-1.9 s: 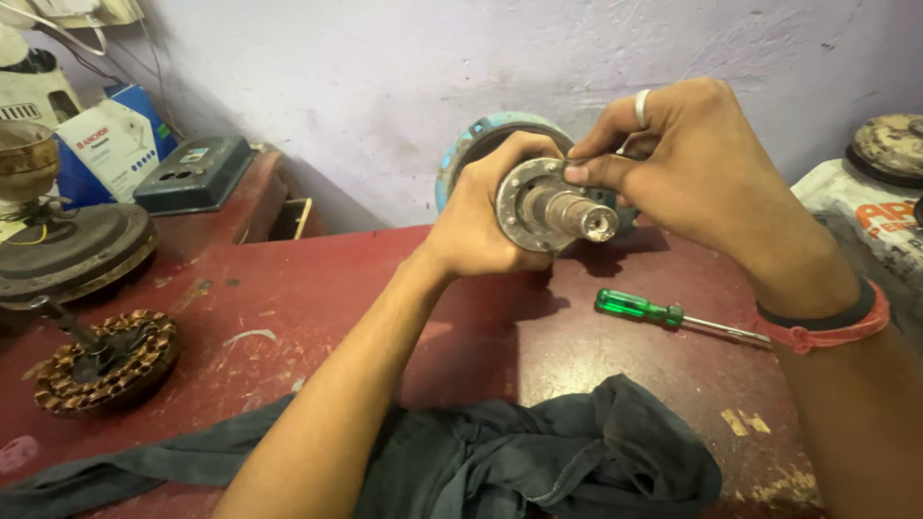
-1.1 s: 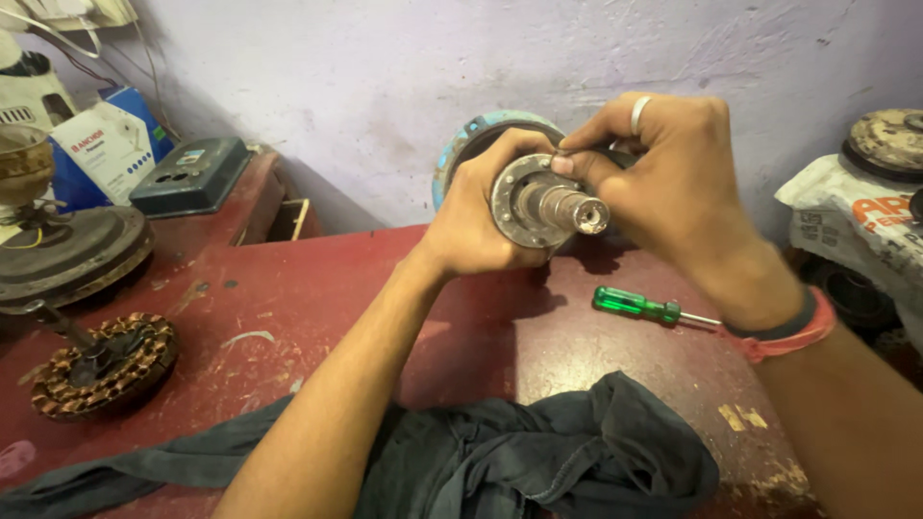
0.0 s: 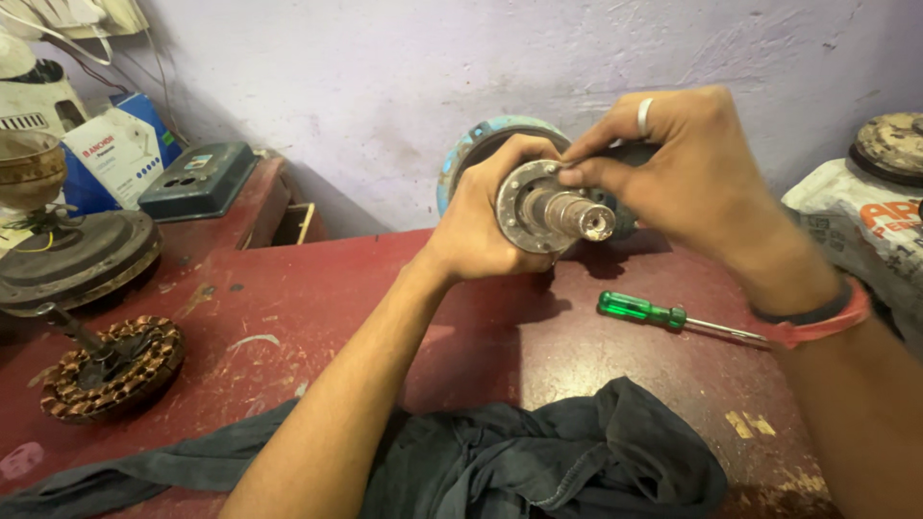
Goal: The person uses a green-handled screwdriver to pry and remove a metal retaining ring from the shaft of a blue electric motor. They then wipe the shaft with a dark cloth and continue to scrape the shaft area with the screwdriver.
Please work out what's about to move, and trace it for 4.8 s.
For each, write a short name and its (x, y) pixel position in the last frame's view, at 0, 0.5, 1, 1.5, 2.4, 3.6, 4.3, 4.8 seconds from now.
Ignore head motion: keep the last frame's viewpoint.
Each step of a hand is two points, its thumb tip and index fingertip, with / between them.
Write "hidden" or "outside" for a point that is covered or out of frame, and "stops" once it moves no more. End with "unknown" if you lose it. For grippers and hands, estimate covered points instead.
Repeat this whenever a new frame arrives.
right hand: (565, 171)/(567, 151) (582, 178)/(579, 162) (569, 152)/(572, 133) (583, 171)/(585, 159) (587, 168)/(591, 154) (580, 179)/(586, 165) (577, 173)/(584, 156) (593, 181)/(595, 156)

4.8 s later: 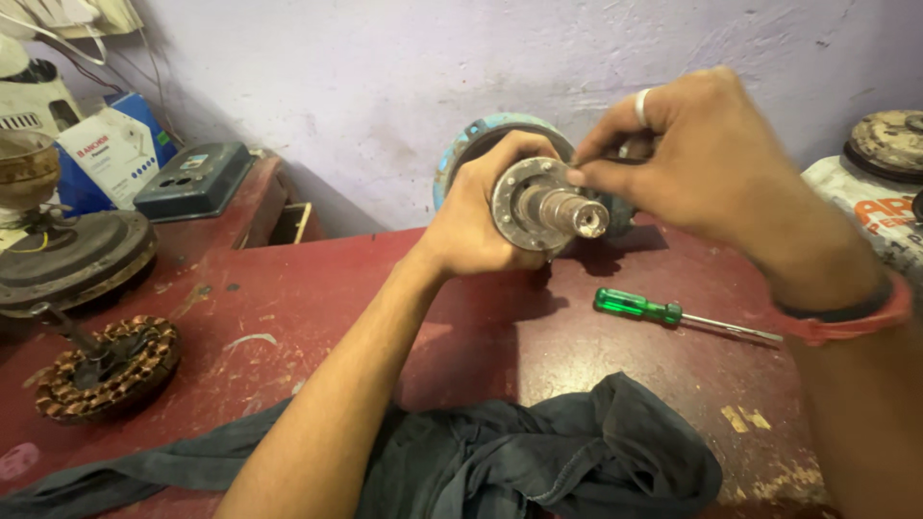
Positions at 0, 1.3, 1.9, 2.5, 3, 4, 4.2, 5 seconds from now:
green-handled screwdriver: (672, 313) (672, 313) (672, 313) (672, 313) (670, 320) (758, 3) (738, 12) (680, 52)
dark green sandpaper strip: (620, 159) hidden (638, 371) stops
left hand: (546, 252)/(552, 162) (542, 266)/(567, 171) (532, 251)/(566, 166) (549, 249)/(535, 162) (553, 252)/(564, 175) (560, 233)/(541, 151) (557, 250)/(557, 160) (549, 248)/(559, 165)
right hand: (585, 176)/(587, 152) (561, 374)/(585, 227) (549, 398)/(578, 243) (636, 298)/(619, 240) (722, 332)/(713, 327) (605, 105)/(604, 101) (599, 122)/(602, 117) (582, 144)/(588, 137)

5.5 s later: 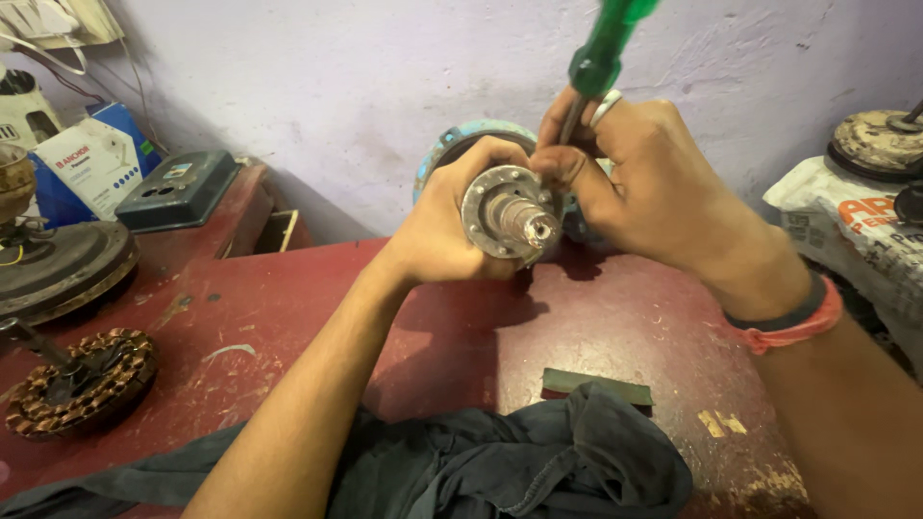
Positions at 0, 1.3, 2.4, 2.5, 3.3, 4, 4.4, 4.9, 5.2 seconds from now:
green-handled screwdriver: (594, 71) (595, 84) (595, 95) (583, 90) (616, 75) (678, 117) (677, 222) hidden hidden
right hand: (542, 153)/(549, 146) (544, 156)/(552, 150) (533, 152)/(544, 146) (532, 160)/(539, 153) (544, 154)/(553, 150) (598, 110)/(576, 90) (593, 182)/(582, 167) (574, 222)/(579, 219) (590, 242)/(596, 236)

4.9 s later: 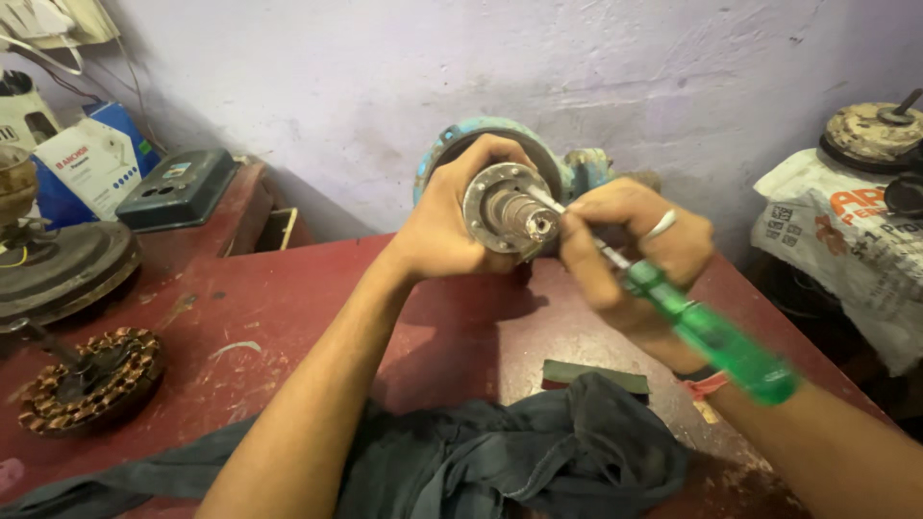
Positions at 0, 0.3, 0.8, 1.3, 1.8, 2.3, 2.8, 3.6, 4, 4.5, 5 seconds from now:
green-handled screwdriver: (648, 280) (659, 309) (671, 254) (679, 235) (674, 242) (673, 256) (661, 254) (677, 266) (676, 272) (670, 275) (674, 267)
right hand: (573, 216)/(578, 213) (588, 236)/(594, 230) (585, 201)/(590, 207) (586, 188)/(597, 198) (585, 193)/(593, 203) (582, 198)/(587, 207) (581, 193)/(587, 200) (594, 202)/(599, 212) (591, 204)/(595, 217) (592, 207)/(595, 218) (596, 198)/(596, 222)

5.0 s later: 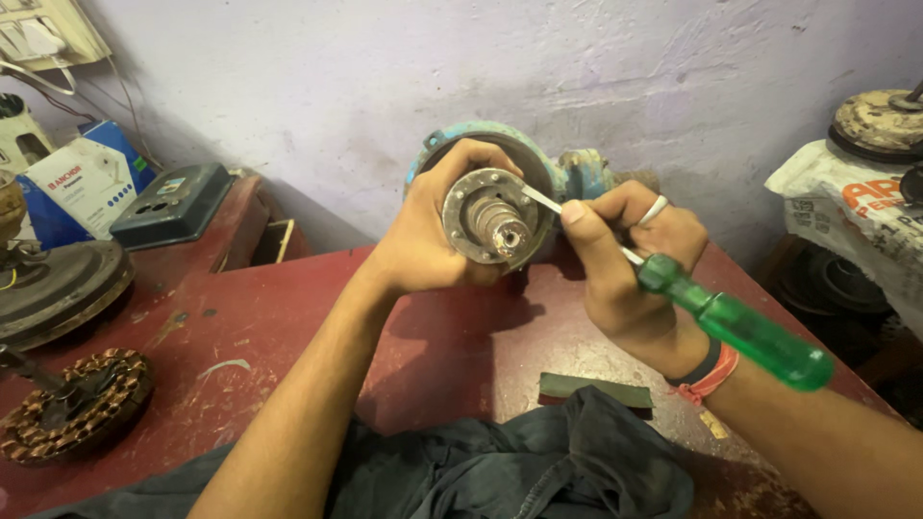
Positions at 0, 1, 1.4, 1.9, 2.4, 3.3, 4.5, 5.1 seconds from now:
green-handled screwdriver: (662, 275) (679, 233) (664, 233) (674, 231) (649, 249) (661, 246) (675, 220) (664, 229)
right hand: (577, 206)/(579, 230) (574, 185)/(576, 205) (567, 190)/(574, 208) (561, 185)/(569, 204) (556, 197)/(566, 213) (561, 191)/(567, 203) stops

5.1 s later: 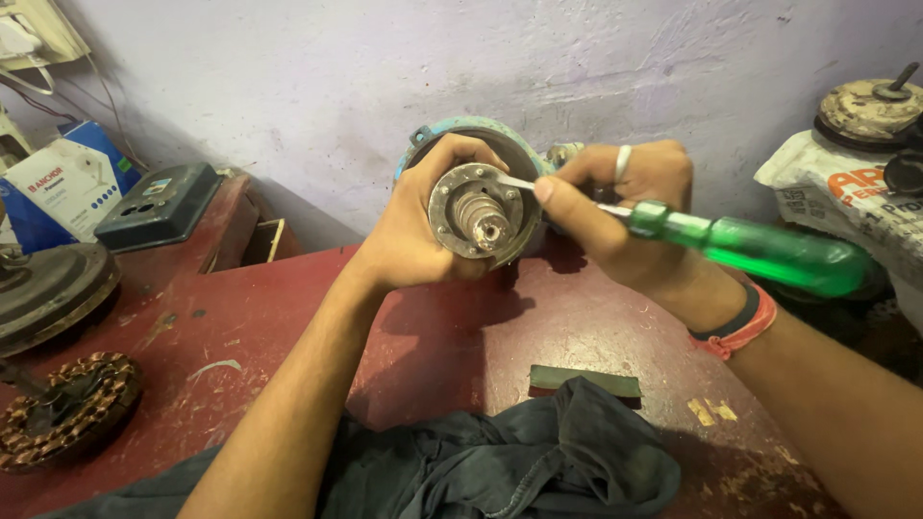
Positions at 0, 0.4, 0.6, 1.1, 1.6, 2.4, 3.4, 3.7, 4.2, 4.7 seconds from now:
green-handled screwdriver: (649, 221) (668, 210) (643, 220) (658, 215) (635, 231) (641, 220) (639, 217) (635, 214) (657, 204) (635, 222)

